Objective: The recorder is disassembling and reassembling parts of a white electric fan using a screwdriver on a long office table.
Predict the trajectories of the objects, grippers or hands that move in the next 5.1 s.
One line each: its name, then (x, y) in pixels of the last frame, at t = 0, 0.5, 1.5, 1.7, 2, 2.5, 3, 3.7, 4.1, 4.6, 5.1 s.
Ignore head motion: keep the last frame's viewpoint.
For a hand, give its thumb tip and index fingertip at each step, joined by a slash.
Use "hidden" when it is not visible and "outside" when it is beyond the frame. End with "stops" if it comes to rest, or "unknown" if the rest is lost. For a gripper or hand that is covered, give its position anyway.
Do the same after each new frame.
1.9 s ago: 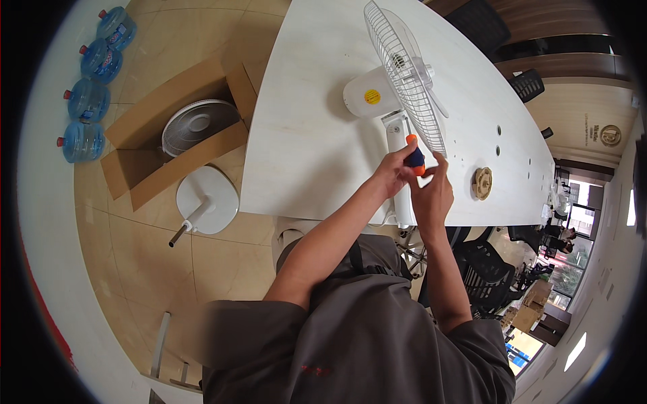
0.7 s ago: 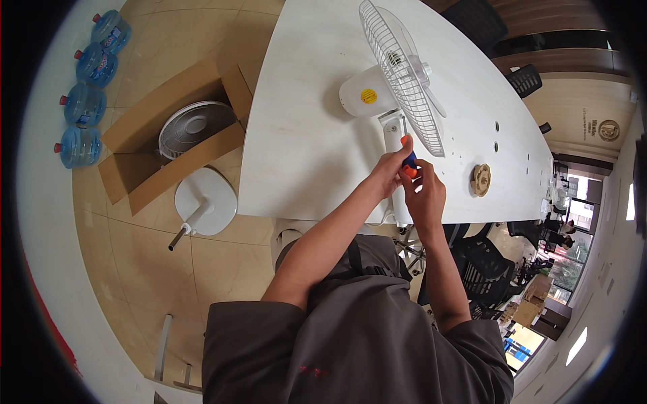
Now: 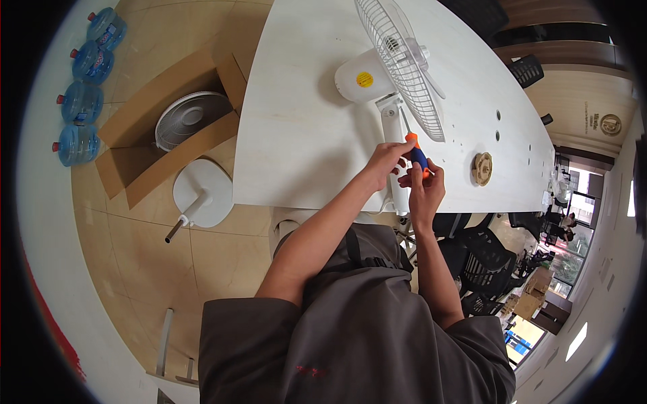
orange and blue screwdriver: (414, 147) (418, 169) (430, 194) (427, 193) (427, 193) (427, 194) (431, 195) (364, 264) (376, 260) (434, 208) (443, 176)
small metal screw: hidden (399, 126) (429, 168) (423, 160) (428, 160) stops
left hand: (413, 140)/(413, 154) (397, 124)/(403, 128) (419, 168)/(413, 167) (409, 160)/(401, 161) (404, 155)/(398, 153) (396, 200)/(391, 201) (345, 204)/(341, 207) (362, 246)/(366, 245) (370, 247)/(375, 246) (340, 210)/(347, 215) (333, 201)/(338, 206)
right hand: (417, 164)/(422, 161) (425, 191)/(429, 183) (424, 208)/(430, 204) (417, 205)/(424, 203) (418, 206)/(420, 205) (419, 208)/(419, 206) (427, 206)/(426, 204) (368, 272)/(365, 255) (372, 266)/(374, 248) (424, 216)/(428, 212) (433, 184)/(442, 180)

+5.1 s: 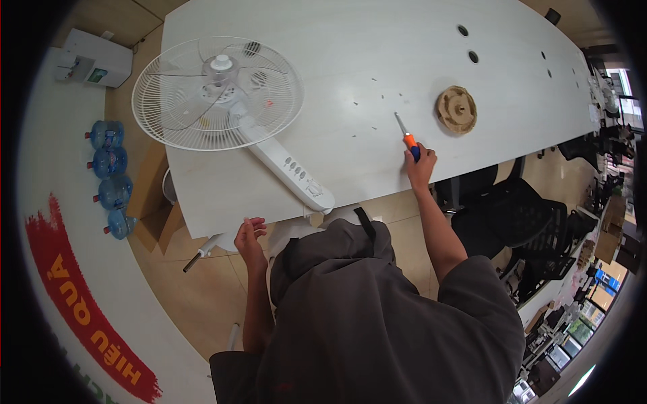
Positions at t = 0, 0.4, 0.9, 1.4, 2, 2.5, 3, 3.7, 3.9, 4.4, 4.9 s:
white fan head with control column: (233, 109) (233, 109) (231, 112) (228, 108) (190, 119) (158, 133) (163, 137) (203, 132) (212, 128) (213, 123) (207, 129)
left hand: (246, 219)/(260, 220) (240, 205)/(254, 206) (243, 118)/(220, 106) (244, 122)/(236, 91) (214, 122)/(187, 107) (192, 122)/(154, 112) (196, 122)/(162, 115) (213, 118)/(184, 112) (219, 119)/(191, 112) (230, 104)/(194, 100) (216, 141)/(192, 129)
right hand: (407, 153)/(420, 143) (312, 179)/(327, 144) (307, 171)/(315, 137) (311, 172)/(316, 137) (302, 183)/(304, 152) (287, 197)/(278, 177) (284, 204)/(271, 185) (281, 203)/(267, 195) (285, 201)/(267, 196) (291, 193)/(266, 190) (296, 190)/(278, 183)

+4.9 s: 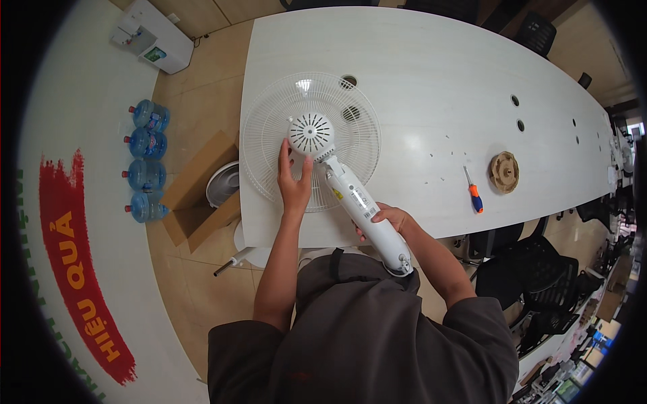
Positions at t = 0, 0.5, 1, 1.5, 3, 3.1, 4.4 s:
white fan head with control column: (317, 146) (323, 152) (314, 159) (316, 161) (349, 147) (349, 147) (324, 154)
left hand: (311, 159)/(286, 141) (358, 201)/(338, 178) (354, 211)/(340, 196) (353, 211)/(345, 199) (383, 205)/(386, 202) (383, 205)/(386, 201) (376, 205)/(372, 196)
right hand: (374, 220)/(352, 211) (373, 229)/(358, 212) (361, 236)/(353, 213) (363, 234)/(358, 219) (393, 241)/(400, 219) (392, 241)/(399, 219) (314, 161)/(312, 105)

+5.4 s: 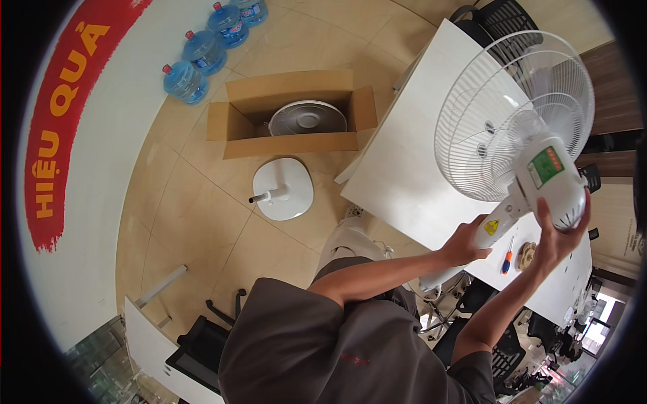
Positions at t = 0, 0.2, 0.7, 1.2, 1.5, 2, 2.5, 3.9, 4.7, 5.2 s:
white fan head with control column: (531, 172) (544, 209) (441, 400) outside (168, 395) (155, 310) (196, 238) (231, 214) (237, 210) (232, 213)
left hand: (489, 251)/(490, 219) (472, 277)/(484, 236) (365, 355)/(394, 321) (231, 342)/(268, 330) (196, 318)/(225, 311) (183, 269)/(219, 263) (224, 234)/(258, 226) (255, 223)/(290, 222) (281, 202)/(310, 207) (281, 211)/(308, 221)
right hand: (543, 199)/(582, 190) (548, 256)/(594, 260) unknown

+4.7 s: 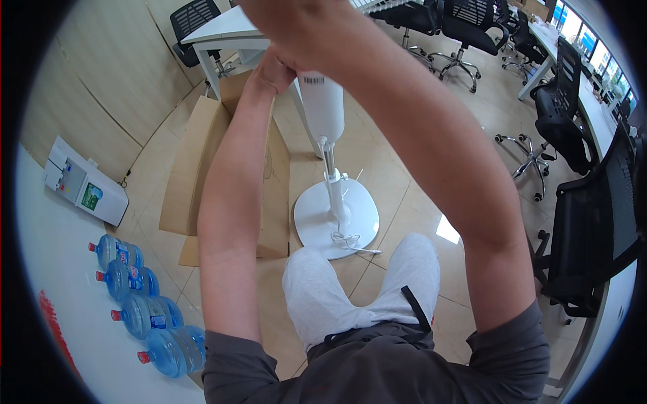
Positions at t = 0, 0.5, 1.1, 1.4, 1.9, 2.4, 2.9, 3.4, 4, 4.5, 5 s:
white fan head with control column: (320, 91) (327, 110) (328, 99) (323, 65) (325, 37) (338, 37) (331, 23) (410, 50) (403, 43) (411, 42) (420, 42)
left hand: (312, 58)/(319, 36) (326, 64)/(337, 41) (348, 79)/(325, 42) (354, 74)/(323, 41) (354, 71)/(328, 47) (324, 147)/(307, 138) (318, 184)/(315, 183) (198, 180)/(202, 188) (242, 220)/(245, 219) (286, 277)/(286, 277) (278, 258)/(280, 256)
right hand: outside outside outside outside (331, 70)/(349, 49) (316, 62)/(314, 52) (324, 57)/(322, 49) (410, 42)/(400, 22) (391, 68)/(404, 43) unknown

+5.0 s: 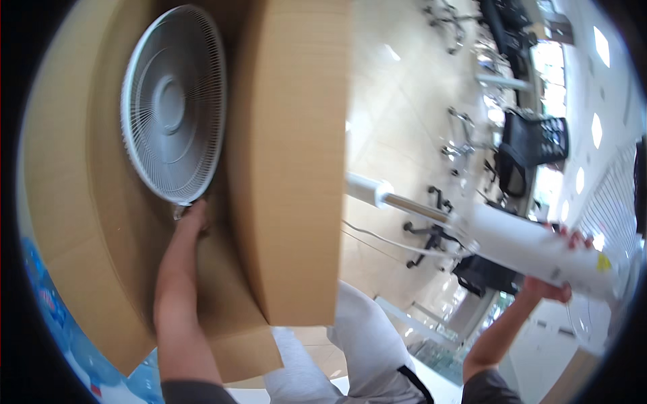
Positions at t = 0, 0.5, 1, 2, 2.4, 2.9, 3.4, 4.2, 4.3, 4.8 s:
white fan head with control column: (571, 263) (588, 270) (591, 261) (584, 261) (574, 261) (556, 236) (565, 239) (565, 243) stops
small white locking knob: hidden (267, 306) (387, 248) (439, 226) (439, 218) (431, 191) (427, 193) (436, 210) (437, 209) (431, 204)
left hand: (204, 212)/(203, 204) (282, 336)/(275, 313) (401, 262)/(396, 244) (435, 217)/(444, 226) (437, 216)/(435, 225) (426, 194)/(439, 194) (428, 203)/(425, 200) (421, 208)/(454, 215) (423, 208)/(454, 213) (416, 205)/(438, 207)
right hand: (565, 301)/(588, 245) (550, 284)/(572, 230) (551, 280)/(577, 221) (572, 278)/(600, 226) (570, 279)/(596, 226) (575, 252)/(581, 202) (574, 249)/(576, 211) unknown

